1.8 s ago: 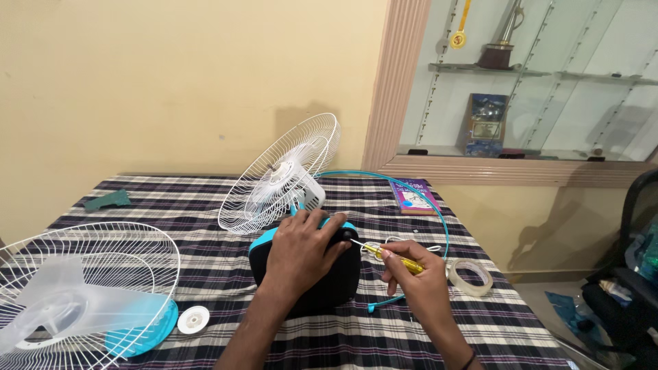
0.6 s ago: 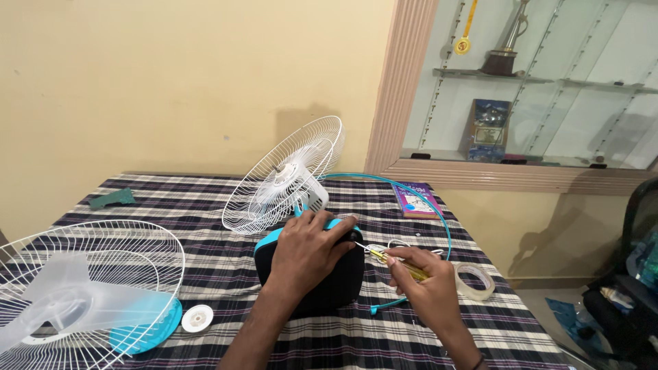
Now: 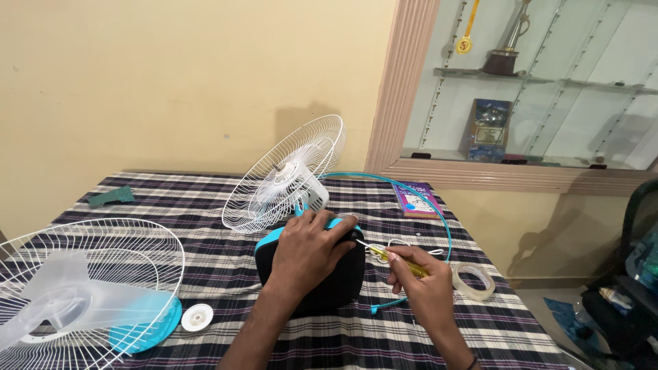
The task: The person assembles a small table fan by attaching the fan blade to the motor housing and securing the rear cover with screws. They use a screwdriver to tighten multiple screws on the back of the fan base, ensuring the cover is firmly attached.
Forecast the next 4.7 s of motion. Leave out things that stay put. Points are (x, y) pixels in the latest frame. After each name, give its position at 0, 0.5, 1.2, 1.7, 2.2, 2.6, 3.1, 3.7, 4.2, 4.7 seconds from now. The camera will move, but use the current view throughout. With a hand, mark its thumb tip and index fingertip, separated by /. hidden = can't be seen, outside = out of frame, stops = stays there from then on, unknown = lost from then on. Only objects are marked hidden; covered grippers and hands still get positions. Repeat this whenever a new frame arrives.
yellow screwdriver: (393, 259) (367, 262) (379, 262) (403, 259) (402, 306) (409, 321) (394, 318) stops
small black rubber foot: (355, 234) (355, 234) (355, 234) (355, 234) (355, 234) (355, 234) (355, 234) (356, 238) (362, 251) (369, 256)
right hand: (392, 256)/(385, 250) (370, 279)/(369, 261) (398, 282)/(378, 272) (396, 263)/(396, 255) (405, 316)/(404, 312) (408, 331)/(408, 319) (377, 259)/(379, 244) (356, 247)/(359, 235) (360, 255)/(365, 249) (366, 261)/(371, 254)

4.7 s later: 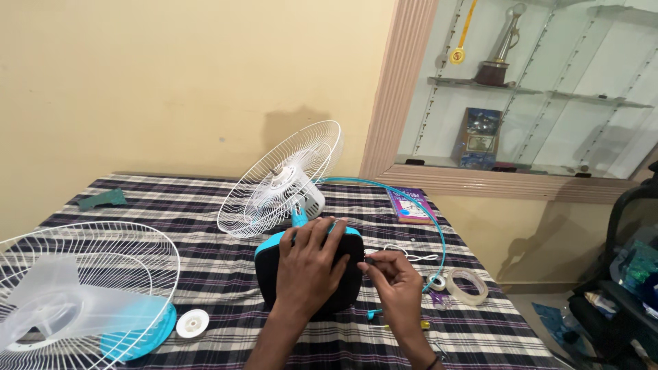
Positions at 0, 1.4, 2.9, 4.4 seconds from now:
left hand: (346, 256)/(342, 221) (371, 267)/(368, 260) (365, 265)/(362, 250) (398, 320)/(398, 307)
right hand: (364, 265)/(369, 258) (372, 267)/(375, 260) (379, 268)/(374, 260) (412, 327)/(406, 318)

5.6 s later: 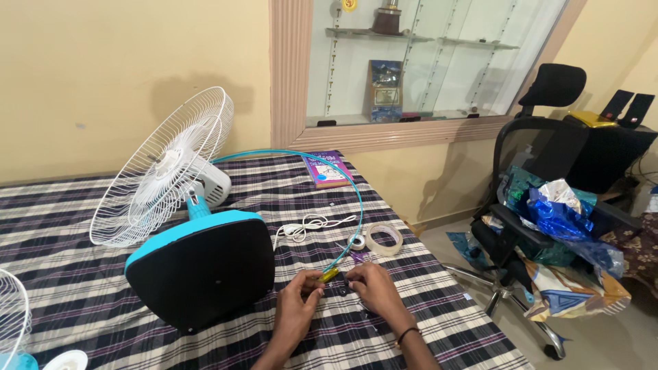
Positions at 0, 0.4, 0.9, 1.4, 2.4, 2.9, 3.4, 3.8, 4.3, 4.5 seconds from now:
left hand: (320, 292)/(321, 277) (329, 275)/(324, 259) (335, 274)/(330, 260) (333, 272)/(327, 259) (320, 271)/(317, 257) (308, 270)/(310, 255) (313, 289)/(313, 273) (313, 281)/(310, 264) (310, 281)/(311, 261) (301, 290)/(299, 270)
right hand: (351, 284)/(349, 275) (355, 270)/(352, 259) (348, 281)/(345, 270) (338, 279)/(338, 275) (358, 287)/(359, 283) (339, 279)/(338, 275) (340, 277)/(339, 273) (341, 273)/(339, 257) (325, 279)/(323, 266) (329, 271)/(326, 263)

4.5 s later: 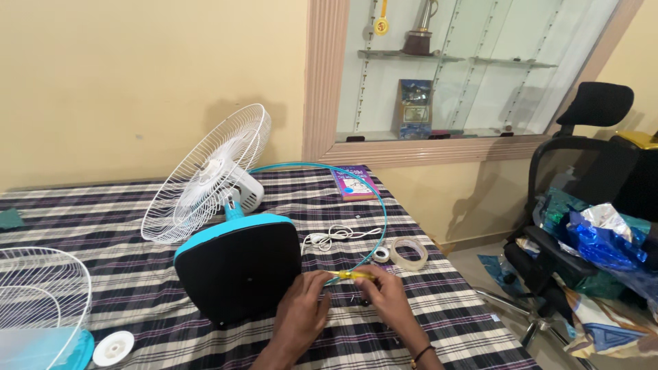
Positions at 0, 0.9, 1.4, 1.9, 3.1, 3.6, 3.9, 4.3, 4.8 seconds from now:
table fan with blue and black base: (234, 215) (234, 215) (236, 215) (239, 214) (251, 196) (249, 187) stops
yellow screwdriver: (351, 275) (316, 278) (313, 285) (310, 290) (288, 297) (272, 293) (261, 289) (255, 293) (254, 294)
left hand: (329, 297)/(328, 277) (227, 289)/(202, 298) (240, 292)/(214, 280) (240, 289)/(228, 268) (226, 259)/(244, 263) (213, 257)/(234, 252) (208, 259)/(233, 253) stops
right hand: (357, 280)/(353, 273) (328, 282)/(321, 279) (318, 290)/(313, 282) (317, 295)/(312, 284) (292, 305)/(291, 292) (273, 296)/(275, 289) (262, 296)/(263, 282) (259, 302)/(261, 290) (258, 305)/(260, 293)

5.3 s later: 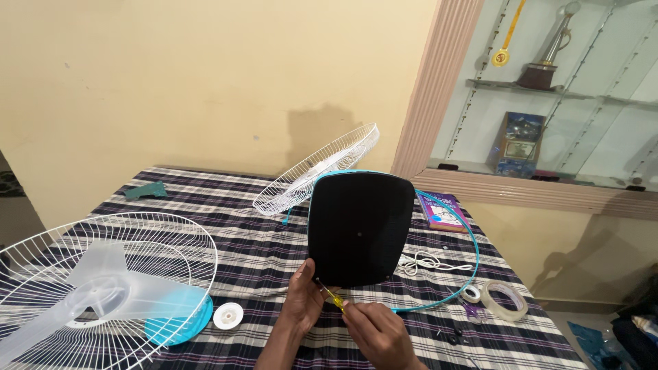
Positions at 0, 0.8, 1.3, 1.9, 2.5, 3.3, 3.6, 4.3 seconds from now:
yellow screwdriver: (340, 303) (334, 301) (343, 299) (352, 295) (353, 296) (350, 299) stops
right hand: (344, 316)/(346, 307) (346, 319)/(339, 307) (348, 311)/(348, 296) (362, 297)/(355, 292) (362, 298)/(356, 293) (355, 301)/(354, 296) (356, 302)/(355, 293) (351, 306)/(353, 294)

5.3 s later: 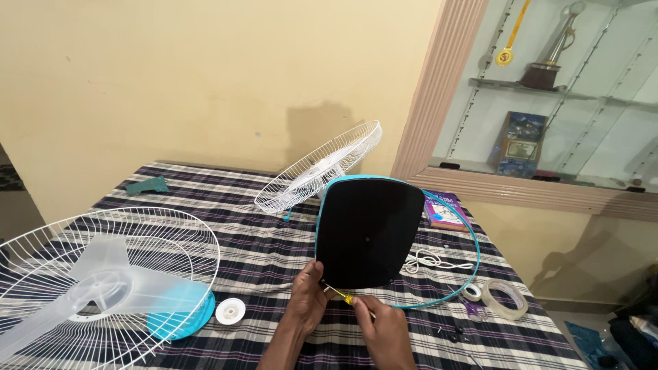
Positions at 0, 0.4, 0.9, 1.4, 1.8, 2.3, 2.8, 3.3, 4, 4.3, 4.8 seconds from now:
left hand: (319, 261)/(333, 264) (323, 262)/(335, 264) (327, 264)/(336, 265) (325, 265)/(337, 266) (327, 265)/(338, 266) stops
right hand: (358, 301)/(355, 304) (365, 295)/(361, 303) (355, 299)/(357, 296) (364, 297)/(363, 288) (360, 297)/(359, 295) (351, 304)/(356, 295) (352, 305)/(355, 288) (346, 308)/(353, 294) (350, 303)/(351, 294) (358, 296)/(359, 301) (354, 300)/(356, 298)

